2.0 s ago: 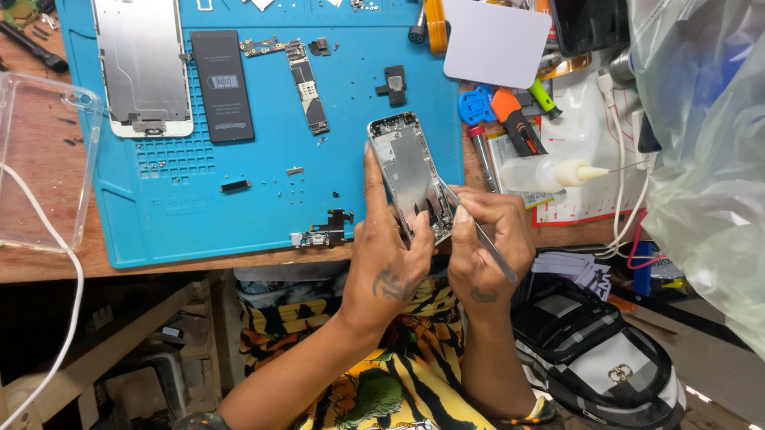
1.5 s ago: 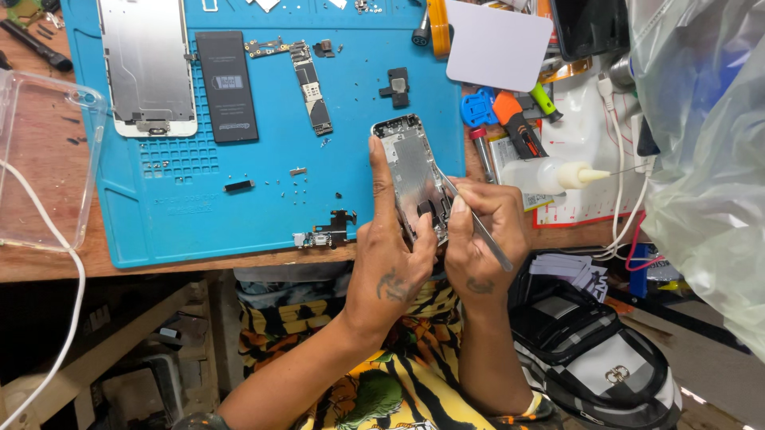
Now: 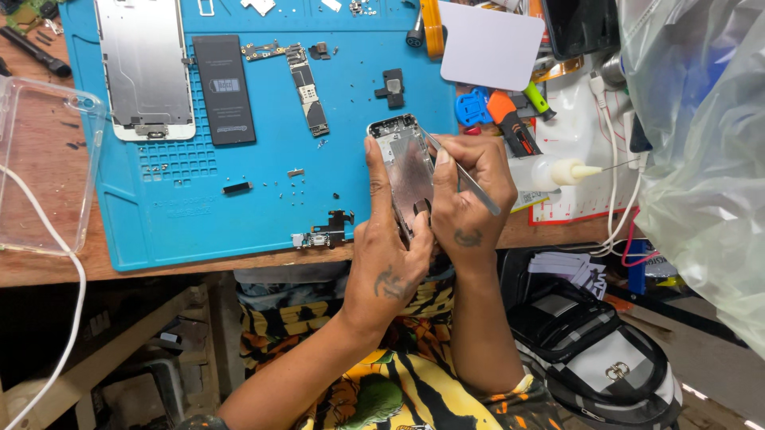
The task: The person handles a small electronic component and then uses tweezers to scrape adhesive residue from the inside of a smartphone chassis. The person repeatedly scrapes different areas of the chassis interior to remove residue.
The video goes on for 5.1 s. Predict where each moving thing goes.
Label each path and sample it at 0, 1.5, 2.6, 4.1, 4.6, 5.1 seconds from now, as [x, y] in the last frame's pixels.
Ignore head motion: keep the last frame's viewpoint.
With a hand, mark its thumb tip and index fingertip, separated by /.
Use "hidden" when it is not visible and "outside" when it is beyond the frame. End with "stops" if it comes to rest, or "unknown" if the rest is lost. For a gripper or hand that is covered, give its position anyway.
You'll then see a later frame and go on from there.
silver smartphone chassis: [406, 180] [419, 222] [419, 230] [375, 249] [287, 258] [221, 265]
metal tweezers: [460, 173] [477, 210] [476, 214] [452, 166] [456, 182] [456, 182]
left hand: [422, 217]/[356, 143] [424, 254]/[370, 171] [418, 263]/[371, 180] [380, 290]/[372, 256] [298, 300]/[294, 262] [238, 301]/[229, 261]
right hand: [445, 154]/[445, 149] [460, 189]/[462, 182] [461, 197]/[463, 193] [428, 202]/[458, 154] [415, 199]/[434, 166] [346, 244]/[356, 211]

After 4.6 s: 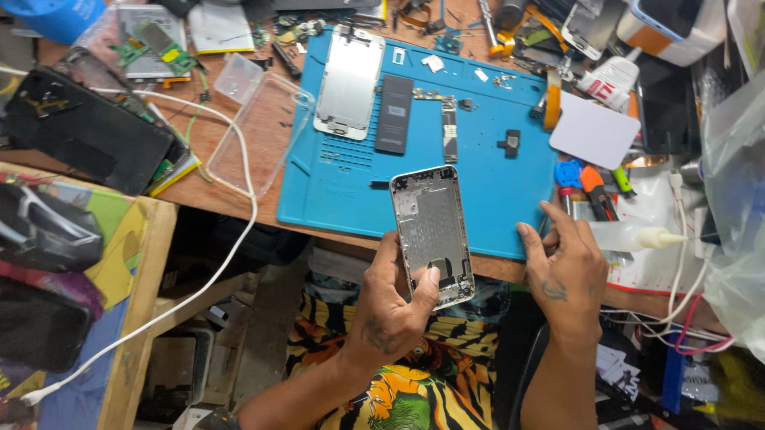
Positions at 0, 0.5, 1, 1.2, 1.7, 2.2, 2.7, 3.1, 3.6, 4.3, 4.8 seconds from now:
silver smartphone chassis: [433, 236] [384, 227] [380, 218] [377, 215] [355, 217] [345, 273] [334, 272] [376, 250] [471, 247] [486, 279] [477, 278]
left hand: [434, 271]/[434, 242] [391, 257]/[388, 226] [392, 238]/[387, 206] [389, 232]/[380, 194] [360, 231]/[357, 190] [323, 290]/[341, 226] [315, 280]/[346, 237] [366, 256]/[378, 233] [449, 293]/[442, 283] [458, 242]/[454, 236] [445, 226]/[454, 224]
right hand: [522, 228]/[546, 204] [476, 240]/[495, 215] [453, 243]/[468, 216] [454, 243]/[469, 216] [416, 265]/[422, 237] [415, 274]/[422, 245] [423, 273]/[424, 249] [430, 293]/[413, 281] [502, 300]/[487, 288] [519, 313]/[500, 304] [524, 305]/[505, 289]

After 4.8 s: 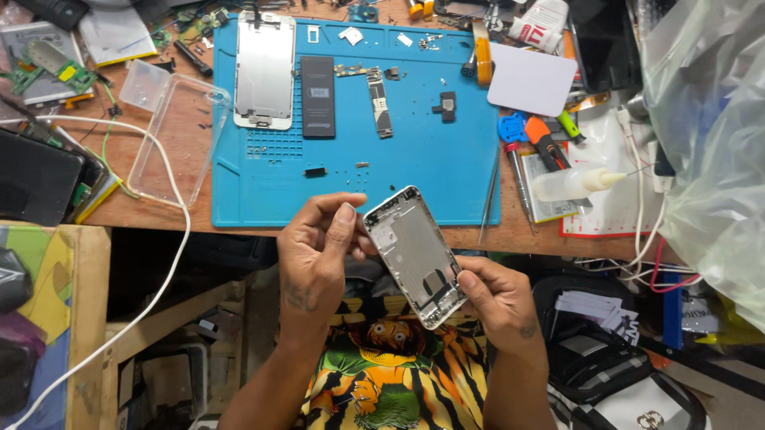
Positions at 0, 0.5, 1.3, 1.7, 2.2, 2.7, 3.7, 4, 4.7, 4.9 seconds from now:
silver smartphone chassis: [416, 257] [418, 260] [451, 262] [447, 253] [457, 268] [444, 268] [442, 256] stops
metal tweezers: [490, 197] [490, 197] [490, 197] [490, 197] [490, 197] [490, 197] [519, 249] [557, 245] [509, 256] [517, 257]
left hand: [351, 209]/[364, 206] [354, 213]/[368, 209] [389, 249]/[394, 215] [423, 294]/[411, 234] [440, 308]/[439, 262] [434, 282]/[449, 257] [436, 270]/[443, 243] stops
right hand: [464, 277]/[446, 263] [468, 280]/[450, 255] [533, 257]/[511, 234] [501, 252]/[505, 213] [504, 263]/[505, 217] [508, 223]/[525, 197] [515, 219]/[529, 193] [516, 230]/[533, 223] [481, 236]/[499, 232] [491, 234]/[508, 231]

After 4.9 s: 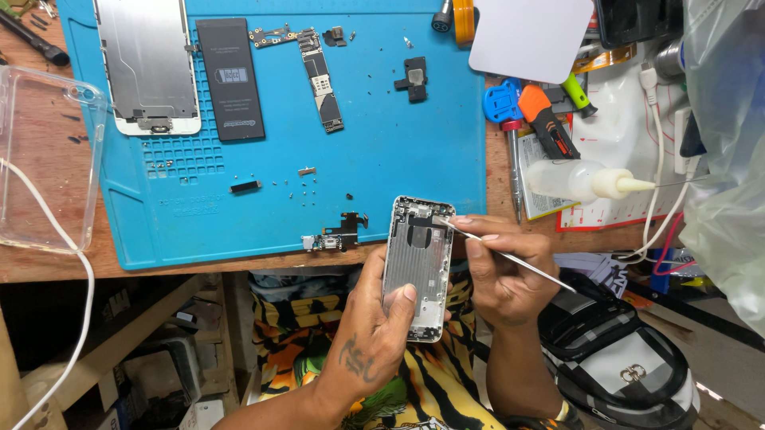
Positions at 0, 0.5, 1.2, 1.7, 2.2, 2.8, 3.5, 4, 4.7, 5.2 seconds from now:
left hand: [408, 285]/[417, 247] [409, 286]/[416, 246] [409, 279]/[418, 248] [408, 282]/[418, 250] [410, 282]/[418, 253] [412, 284]/[410, 241] [411, 283]/[410, 243] [409, 287]/[403, 234] stops

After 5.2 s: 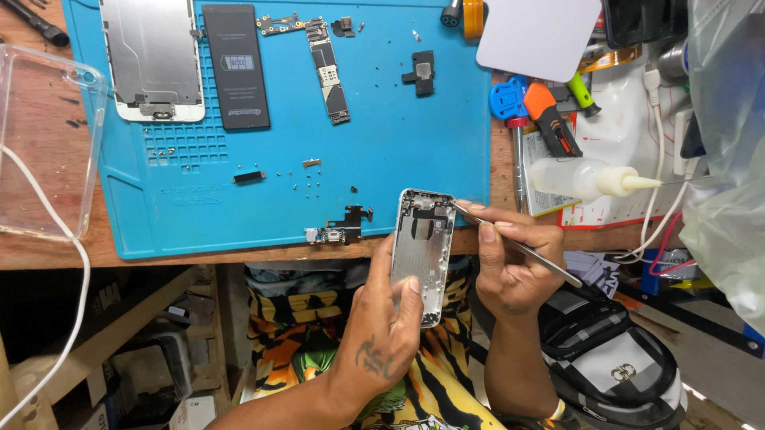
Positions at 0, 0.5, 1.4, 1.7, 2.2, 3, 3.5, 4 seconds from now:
metal tweezers: [516, 245] [511, 245] [513, 242] [510, 245] [504, 237] [508, 245] [513, 238] [505, 273]
left hand: [414, 278]/[404, 226] [415, 278]/[407, 226] [415, 277]/[404, 224] [416, 276]/[410, 226] [415, 272]/[417, 227] [420, 275]/[412, 223] [430, 287]/[418, 225] [428, 285]/[412, 224]
right hand: [486, 225]/[507, 225] [480, 220]/[502, 224] [482, 218]/[504, 221] [478, 220]/[502, 223] [475, 217]/[496, 225] [480, 220]/[498, 221] [479, 213]/[498, 214] [470, 231]/[470, 220]

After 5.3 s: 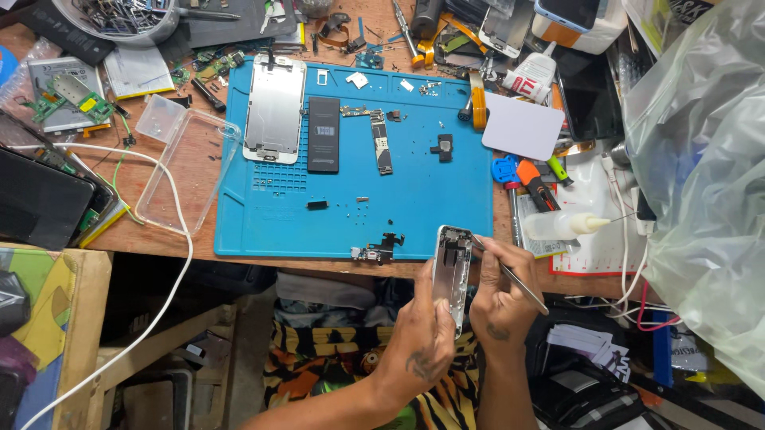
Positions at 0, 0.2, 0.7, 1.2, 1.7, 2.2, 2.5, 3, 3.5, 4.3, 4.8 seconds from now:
silver smartphone chassis: [452, 279] [451, 279] [451, 277] [448, 279] [447, 271] [445, 268] [446, 268] [445, 268] [448, 265] [445, 325] [451, 326]
metal tweezers: [510, 276] [508, 271] [513, 285] [518, 274] [508, 268] [499, 271] [504, 266] [519, 271] [531, 286] [538, 290] [536, 292]
left hand: [442, 302]/[437, 254] [444, 303]/[438, 252] [443, 301]/[439, 247] [435, 303]/[433, 252] [434, 299]/[432, 244] [438, 295]/[433, 241] [436, 292]/[433, 241] [442, 281]/[442, 243] [445, 276]/[444, 252] [441, 348]/[432, 288] [445, 349]/[438, 290]
right hand: [487, 251]/[487, 243] [485, 248]/[485, 243] [486, 254]/[489, 246] [493, 252]/[493, 246] [483, 247]/[486, 240] [473, 247]/[473, 236] [483, 245]/[481, 237] [494, 255]/[496, 242] [512, 268]/[512, 252] [523, 281]/[525, 264] [521, 281]/[524, 265]

